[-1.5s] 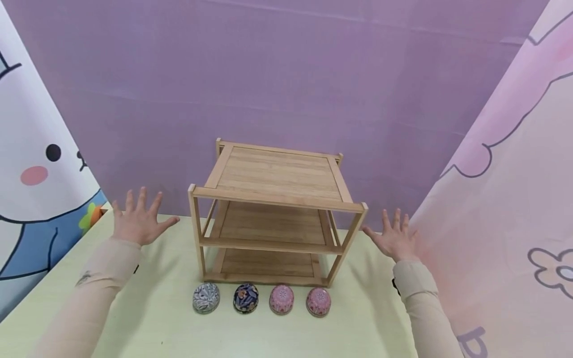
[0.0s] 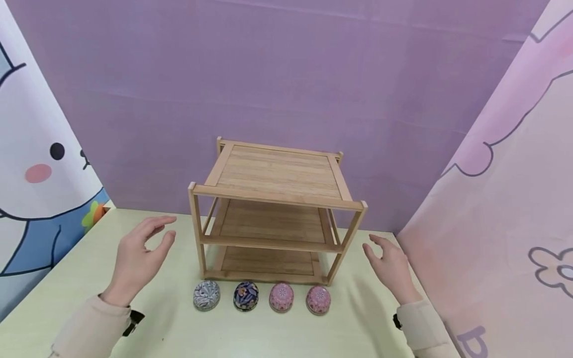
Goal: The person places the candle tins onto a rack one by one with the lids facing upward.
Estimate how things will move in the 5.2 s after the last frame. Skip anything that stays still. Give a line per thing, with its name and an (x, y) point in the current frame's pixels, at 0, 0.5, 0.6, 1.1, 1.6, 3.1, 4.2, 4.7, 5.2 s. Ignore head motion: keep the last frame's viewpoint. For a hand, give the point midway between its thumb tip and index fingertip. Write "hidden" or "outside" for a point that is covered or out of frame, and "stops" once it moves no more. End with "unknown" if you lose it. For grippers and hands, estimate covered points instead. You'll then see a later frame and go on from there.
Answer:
pink patterned candle tin: (318, 299) (318, 299) (318, 299) (318, 299) (318, 299) (317, 301) (316, 300) (318, 294) (312, 283)
left hand: (171, 225) (190, 188) (197, 179) (216, 178) stops
right hand: (366, 240) (356, 260) (355, 264) (348, 273) (337, 277) (311, 301) (311, 300) (310, 291) (309, 282)

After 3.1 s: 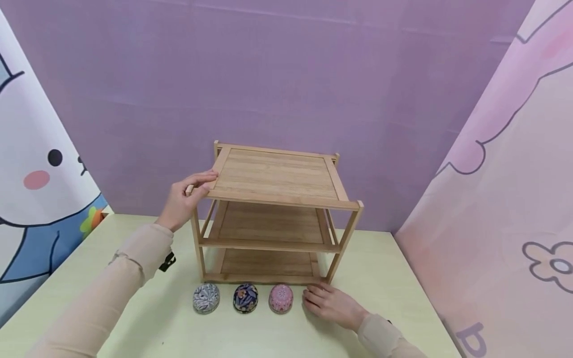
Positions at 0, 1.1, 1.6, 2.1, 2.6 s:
pink patterned candle tin: (316, 300) (316, 300) (317, 293) (311, 282) (310, 277)
right hand: (311, 301) (310, 300) (309, 291) (308, 282) (303, 279)

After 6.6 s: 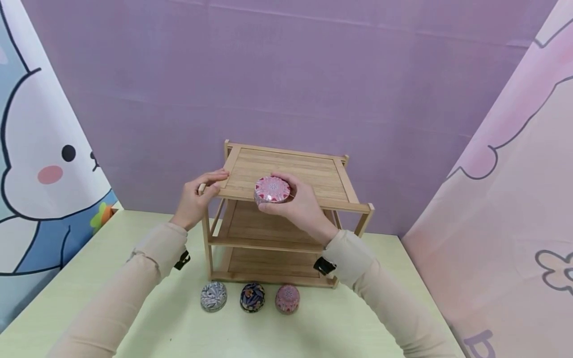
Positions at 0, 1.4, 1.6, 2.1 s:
pink patterned candle tin: (272, 191) (249, 172) stops
right hand: (263, 188) (239, 168) stops

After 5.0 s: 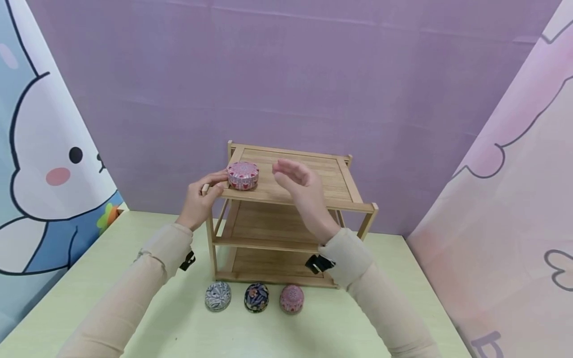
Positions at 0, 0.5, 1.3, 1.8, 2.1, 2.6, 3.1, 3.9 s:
right hand: (273, 168) (269, 223) (279, 273) (285, 296) (287, 304) (283, 303) (280, 303) (282, 293)

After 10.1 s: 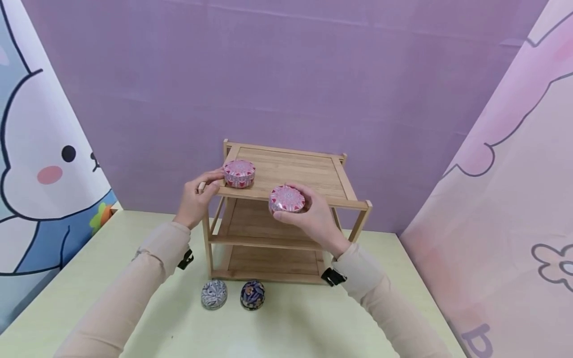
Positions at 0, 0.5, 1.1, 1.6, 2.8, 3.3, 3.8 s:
pink patterned candle tin: (286, 201) (279, 184) (276, 175) (275, 172) (273, 176) stops
right hand: (278, 199) (270, 181) (266, 171) stops

